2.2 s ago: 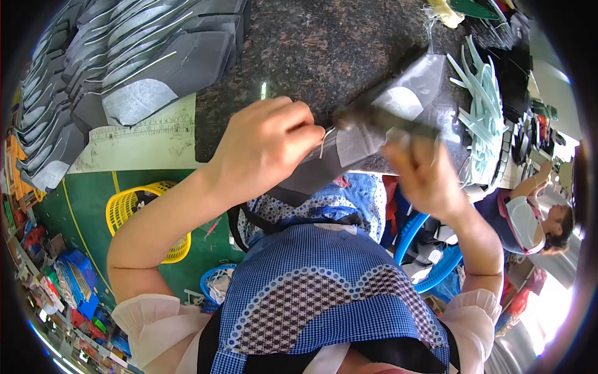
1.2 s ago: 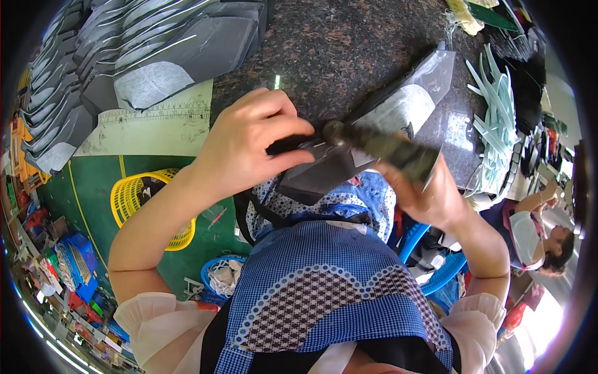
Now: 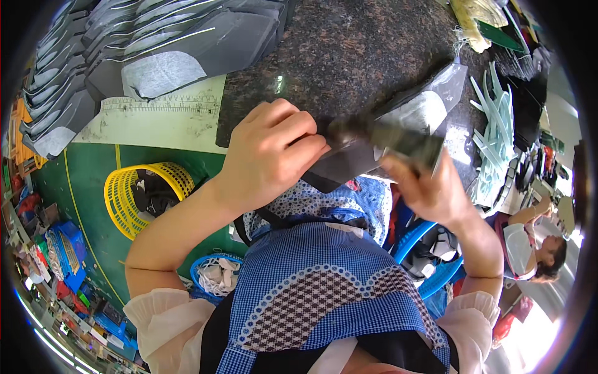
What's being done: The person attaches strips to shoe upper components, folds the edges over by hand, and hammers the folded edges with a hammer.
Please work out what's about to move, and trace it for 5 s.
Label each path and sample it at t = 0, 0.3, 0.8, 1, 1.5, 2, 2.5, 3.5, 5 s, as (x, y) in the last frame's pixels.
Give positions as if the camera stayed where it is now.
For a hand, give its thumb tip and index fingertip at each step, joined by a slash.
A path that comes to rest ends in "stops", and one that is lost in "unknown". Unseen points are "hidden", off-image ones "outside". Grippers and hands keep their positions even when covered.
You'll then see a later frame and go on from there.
hammer: (392, 140) (473, 113) (494, 138) (494, 140) (490, 130) (488, 122) (277, 23) (469, 152) (446, 162)
gray shoe upper with white patch: (397, 120) (403, 131) hidden outside stops
gray shoe upper with white patch: (168, 70) (168, 70) (168, 70) (168, 70) (190, 73) (236, 235) (134, 173) (372, 153) (380, 162)
left hand: (317, 149)/(318, 142) (334, 144)/(337, 122) unknown
right hand: (394, 158)/(397, 149) (452, 138)/(448, 150) (483, 148)/(465, 154) (482, 151)/(465, 153) (477, 142)/(466, 155) (472, 137)/(465, 142) (291, 53)/(313, 48) (459, 173)/(461, 170) (437, 170)/(440, 155)

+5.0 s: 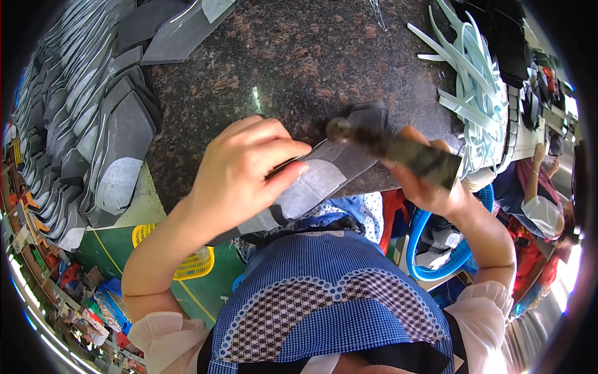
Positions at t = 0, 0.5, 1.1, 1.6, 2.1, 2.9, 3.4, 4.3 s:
hammer: (397, 151) (398, 125) (378, 103) (375, 125) (329, 188) (324, 193) (315, 197) (446, 68)
gray shoe upper with white patch: (304, 187) (307, 166) (301, 167) (318, 151) (318, 147) (312, 147) (304, 148) hidden
left hand: (299, 165)/(304, 152) (302, 145)/(297, 123) (273, 158)/(266, 150) (285, 158)/(282, 139) (267, 175)/(261, 162) (246, 197)/(239, 180) (246, 195)/(234, 194) unknown
right hand: (387, 165)/(385, 146) (388, 143)/(391, 131) (365, 144)/(364, 134) (361, 151)/(368, 141) (334, 181)/(337, 174) (322, 193)/(323, 190) (311, 202)/(313, 193) (434, 86)/(426, 107)

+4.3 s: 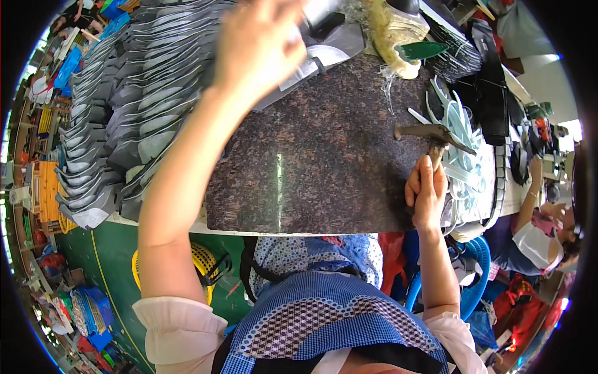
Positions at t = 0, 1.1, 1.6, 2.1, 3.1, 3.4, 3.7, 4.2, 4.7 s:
hammer: (437, 142) (305, 160) (369, 155) (411, 153) (422, 165) (417, 191) (419, 180) (397, 211) (408, 163)
gray shoe upper with white patch: (318, 13) (272, 83) stops
gray shoe upper with white patch: (138, 192) (262, 197) (303, 224) (313, 251) (338, 215) (329, 216) (365, 203) (335, 220) (340, 206)
gray shoe upper with white patch: hidden (244, 92) (148, 101) (142, 139) stops
left hand: (303, 43)/(307, 8) (249, 165)/(237, 174) (167, 100)/(144, 83) (324, 264)/(326, 248) (360, 182)/(363, 172) (350, 187)/(355, 173) (347, 195)/(358, 180) (337, 201)/(342, 190) (344, 185)/(344, 176)
right hand: (428, 156)/(422, 172) (277, 189)/(287, 187) (336, 213)/(329, 204) (437, 197)/(397, 182) (409, 187)/(415, 181) (410, 199)/(410, 187) (405, 209)/(402, 191) (393, 213)/(392, 199) (396, 182)/(404, 171)

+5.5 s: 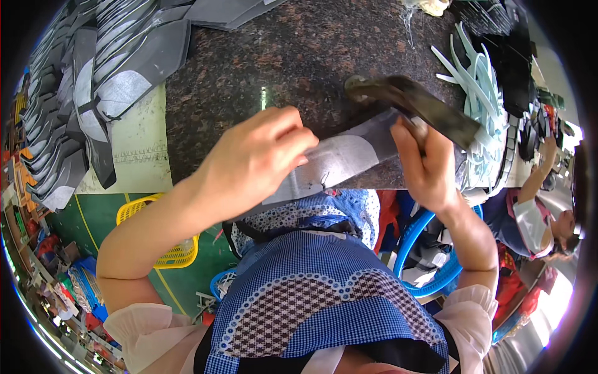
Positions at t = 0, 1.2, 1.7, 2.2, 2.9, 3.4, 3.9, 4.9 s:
hammer: (416, 108) (359, 160) (376, 145) (339, 187) (473, 94) (474, 104) (469, 107) (427, 123)
gray shoe upper with white patch: (327, 164) (351, 135) (344, 146) (350, 134) (369, 125) outside (226, 10) (226, 10)
gray shoe upper with white patch: (86, 105) (86, 105) (86, 105) (86, 105) (86, 105) (86, 105) (47, 104) (299, 179)
left hand: (300, 163)/(306, 145) (295, 164)/(295, 151) (272, 178)/(279, 158) (269, 178)/(256, 167) (322, 170)/(325, 132) outside (71, 110)/(57, 106) (354, 130)/(356, 116)
right hand: (386, 152)/(384, 143) (374, 153)/(375, 144) (361, 157)/(364, 153) (331, 192)/(326, 177) (439, 114)/(431, 129) (464, 121)/(454, 124) (455, 120)/(446, 130) (416, 152)/(418, 135)

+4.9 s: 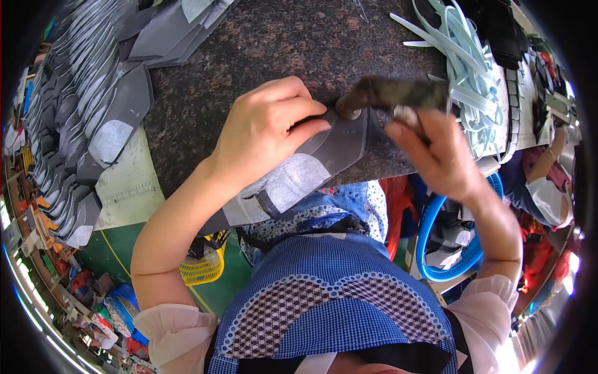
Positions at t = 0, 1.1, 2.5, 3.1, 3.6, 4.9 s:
hammer: (397, 98) (407, 96) (375, 103) (343, 91) (341, 83) (308, 156)
gray shoe upper with white patch: (280, 185) (302, 180) (296, 171) (294, 176) (309, 143) (302, 120)
left hand: (321, 125)/(319, 111) (299, 155)/(307, 142) (273, 170)/(265, 155) (253, 184)/(251, 172) (265, 162)/(263, 146) (248, 192)/(230, 188)
right hand: (392, 133)/(391, 114) (384, 135)/(396, 136) (360, 139)/(361, 132) (328, 139)/(341, 150) (336, 124)/(345, 118) (296, 187)/(299, 173)

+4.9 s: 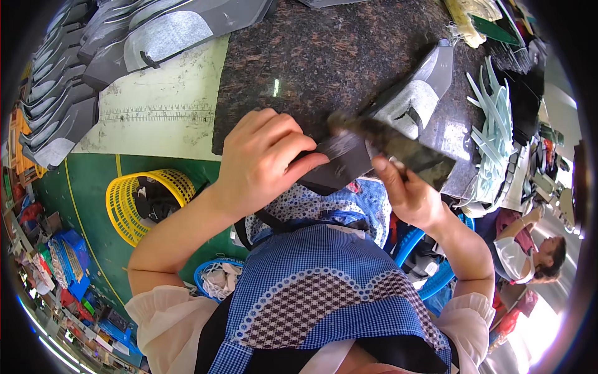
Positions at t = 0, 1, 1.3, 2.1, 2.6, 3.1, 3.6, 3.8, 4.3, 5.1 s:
hammer: (394, 148) (488, 116) (493, 121) (481, 108) (484, 119) (470, 153) (466, 135) (458, 143) (447, 148) (443, 133)
gray shoe upper with white patch: (397, 117) outside outside stops
gray shoe upper with white patch: (168, 37) (168, 37) (168, 37) (237, 59) (355, 192) (358, 166) (378, 171) (373, 168) (372, 169) (383, 148)
right hand: (371, 170)/(379, 159) (479, 126)/(466, 135) (484, 133)/(471, 138) (467, 122)/(462, 133) (488, 148)/(461, 135) (456, 168)/(460, 151) (450, 158)/(455, 148) (444, 161)/(444, 148) (437, 162)/(437, 156) (443, 143)/(445, 140)

